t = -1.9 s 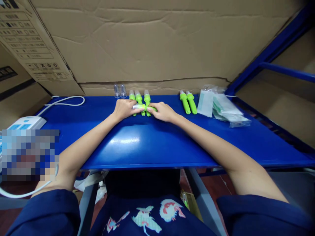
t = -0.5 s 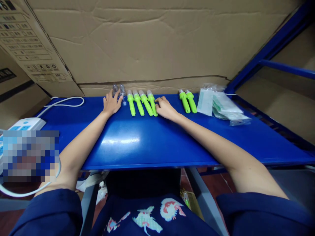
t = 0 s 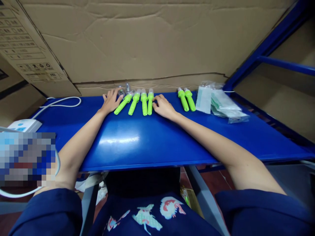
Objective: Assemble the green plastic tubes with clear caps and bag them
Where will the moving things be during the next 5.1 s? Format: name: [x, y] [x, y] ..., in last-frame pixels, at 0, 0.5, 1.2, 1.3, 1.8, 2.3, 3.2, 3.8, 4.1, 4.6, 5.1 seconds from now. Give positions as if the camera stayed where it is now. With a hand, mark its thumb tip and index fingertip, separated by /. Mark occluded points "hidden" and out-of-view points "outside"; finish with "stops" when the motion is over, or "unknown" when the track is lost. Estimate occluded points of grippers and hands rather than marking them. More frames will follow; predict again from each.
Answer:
green tube with clear tip: [183, 100] [183, 100] [183, 100] [182, 99] [179, 98] [169, 100] [150, 99] [148, 101] [150, 98] [145, 101] [144, 103]
clear plastic cap: [121, 92] [121, 91] [116, 91] [116, 91] [115, 90] [120, 89] [137, 98] [134, 100] [136, 98] [133, 99] [133, 100]
left hand: [122, 95]/[122, 88] [126, 98]/[126, 92] [123, 95]/[122, 92] [122, 96]/[121, 92] [123, 95]/[120, 90] [124, 92]/[120, 85] [140, 102]/[139, 95] [137, 102]/[136, 96] [138, 103]/[137, 96] [142, 106]/[136, 93] [143, 109]/[136, 95]
right hand: [154, 103]/[151, 102] [152, 101]/[149, 98] [158, 97]/[157, 94] [165, 94]/[167, 90] [172, 94]/[175, 90] [164, 98]/[162, 91] [148, 103]/[147, 96] [151, 105]/[151, 102] [151, 101]/[150, 98] [147, 106]/[148, 101] [148, 101]/[150, 108]

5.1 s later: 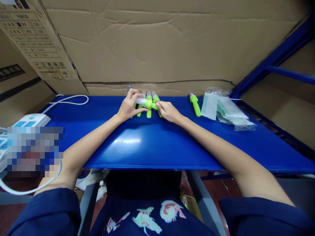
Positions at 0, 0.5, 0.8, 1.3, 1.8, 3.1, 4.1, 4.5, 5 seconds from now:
green tube with clear tip: [152, 105] [151, 106] [148, 102] [146, 97] [147, 99] [150, 100] [173, 91] [174, 94] [162, 102]
clear plastic cap: [140, 101] [139, 103] [135, 101] [128, 97] [130, 97] [133, 98] [160, 92] [164, 96] [157, 94]
left hand: [148, 111]/[143, 97] [146, 111]/[138, 100] [144, 107]/[136, 99] [138, 100]/[130, 95] [139, 102]/[130, 96] [133, 101]/[133, 95] [130, 96]/[133, 91] [131, 97]/[133, 93] [128, 100]/[129, 96]
right hand: [155, 103]/[156, 111] [151, 106]/[151, 104] [151, 109]/[151, 100] [160, 100]/[159, 97] [159, 101]/[160, 102] [153, 100]/[158, 104] [174, 87]/[177, 87] [174, 90]/[178, 90] [161, 107]/[162, 101]

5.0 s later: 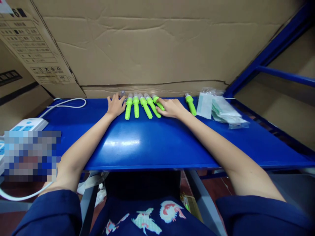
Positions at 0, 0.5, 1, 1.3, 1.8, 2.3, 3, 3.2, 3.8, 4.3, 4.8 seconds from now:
green tube with clear tip: [190, 105] [190, 105] [191, 106] [191, 106] [175, 105] [157, 105] [157, 105] [157, 105] [159, 106] [159, 106] [155, 106]
clear plastic cap: [122, 94] [122, 94] [120, 94] [121, 94] [119, 92] [138, 97] [140, 103] [141, 103] [142, 105] stops
left hand: [126, 102]/[127, 98] [126, 104]/[126, 98] [122, 101]/[123, 94] [121, 102]/[123, 93] [123, 98]/[121, 90] [141, 104]/[139, 94] [143, 105]/[139, 101] [144, 106]/[139, 101] [146, 108]/[140, 103] [148, 110]/[142, 104] [147, 109]/[143, 101]
right hand: [158, 108]/[158, 102] [157, 111]/[155, 105] [186, 96]/[193, 91] [185, 100]/[187, 96] [168, 102]/[167, 95] [154, 108]/[148, 102] [153, 109]/[145, 104] [153, 108]/[145, 104] [151, 110]/[146, 102] [150, 111]/[146, 102] [150, 108]/[150, 101]

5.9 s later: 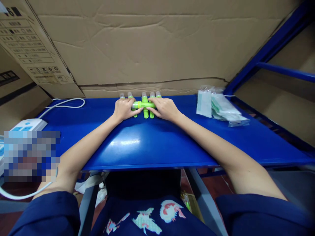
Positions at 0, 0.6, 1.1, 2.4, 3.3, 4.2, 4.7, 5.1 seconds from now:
clear plastic cap: [135, 105] [129, 105] [130, 106] [129, 104] [128, 106] [129, 107] stops
left hand: [141, 108]/[133, 103] [134, 102]/[129, 104] [140, 111]/[130, 102] [137, 104]/[130, 101] [138, 110]/[131, 102] [138, 108]/[132, 103] [141, 113]/[132, 106] [139, 111]/[132, 106]
right hand: [147, 108]/[149, 100] [152, 107]/[152, 102] [154, 106]/[154, 102] [152, 104]/[151, 94] [152, 109]/[153, 104] [153, 105]/[154, 105] [147, 113]/[153, 109] [146, 112]/[155, 111]

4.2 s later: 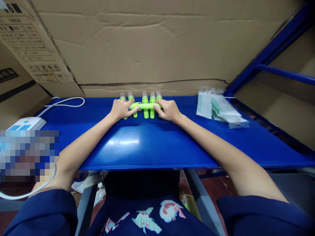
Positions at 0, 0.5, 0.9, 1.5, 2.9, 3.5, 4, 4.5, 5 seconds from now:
green tube with clear cap: [124, 103] [124, 103] [124, 103] hidden [126, 112] [123, 106] [123, 106] [102, 108] [77, 114]
green tube with clear cap: [133, 104] [133, 104] [133, 104] hidden [131, 109] [131, 104] [129, 105] [108, 105] [96, 115]
green tube with clear cap: [145, 105] [145, 105] [145, 105] [145, 105] [145, 105] [137, 101] [136, 103] [117, 103] [110, 105]
green tube with clear cap: [153, 105] [153, 105] [153, 105] [153, 105] [153, 105] [145, 111] [132, 110] [121, 110] [117, 99]
green tube with clear tip: [159, 102] [159, 102] [159, 102] [159, 102] [159, 102] [155, 107] [148, 110] [129, 109] [126, 105]
green tube with clear tip: [145, 106] [145, 109] [145, 110] [144, 108] [145, 99] [169, 93] [189, 86] [179, 93] [175, 96]
clear plastic cap: [158, 94] [158, 94] [158, 94] [158, 94] [158, 94] [162, 99] [147, 97] [131, 95] [125, 96]
clear plastic cap: [129, 107] [131, 109] [131, 107] [131, 106] [134, 93] [158, 86] [179, 76] [168, 85] [164, 89]
left hand: [138, 108]/[132, 103] [141, 114]/[133, 105] [139, 111]/[133, 106] [142, 112]/[135, 101] [133, 102]/[134, 101] [161, 101]/[158, 94] [154, 103]/[156, 100] [135, 103]/[134, 97] [106, 94]/[94, 95]
right hand: [154, 105]/[154, 106] [147, 113]/[154, 109] [146, 113]/[155, 111] [146, 114]/[148, 106] [150, 106]/[150, 104] [173, 100]/[176, 100] [190, 93]/[190, 95] [182, 98]/[183, 100] [178, 101]/[180, 103]

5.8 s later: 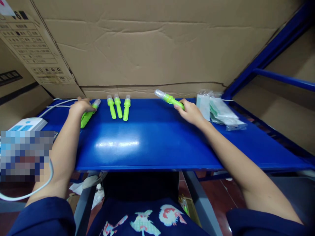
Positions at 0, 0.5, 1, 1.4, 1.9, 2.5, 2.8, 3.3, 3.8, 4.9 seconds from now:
green tube with clear cap: [84, 117] [93, 112] [87, 108] [87, 108] [87, 108] [87, 108] [87, 108] [87, 108] [87, 108] hidden
green tube with clear cap: [91, 113] [100, 113] [102, 111] stops
green tube with clear tip: [171, 100] [166, 103] [157, 108] [156, 116] [185, 103] [186, 112] [193, 110] [190, 115] [180, 117] [177, 118]
clear plastic cap: [159, 94] [155, 98] [143, 104] [145, 114] [177, 96] [175, 98] [184, 95] [177, 103] [167, 103] [168, 101]
clear bag with white insert: [203, 106] [203, 106] [203, 106] [203, 106] [203, 106] [169, 108] [169, 106] [163, 106] [151, 117] [127, 114]
left hand: [103, 108]/[91, 100] [108, 103]/[99, 98] [135, 109]/[135, 96] [146, 116]/[145, 109] [137, 114]/[138, 109] [131, 111]/[130, 110] [133, 113]/[133, 111] [134, 114]/[136, 110] [138, 123]/[138, 110] [113, 116]/[114, 102]
right hand: [174, 105]/[176, 105] [171, 108]/[173, 107] [163, 114]/[163, 111] [154, 122]/[153, 107] [177, 105]/[183, 103] [175, 105]/[178, 109] [181, 98]/[182, 103] [175, 106]/[179, 109] [167, 109]/[169, 112] [167, 105]/[167, 109]

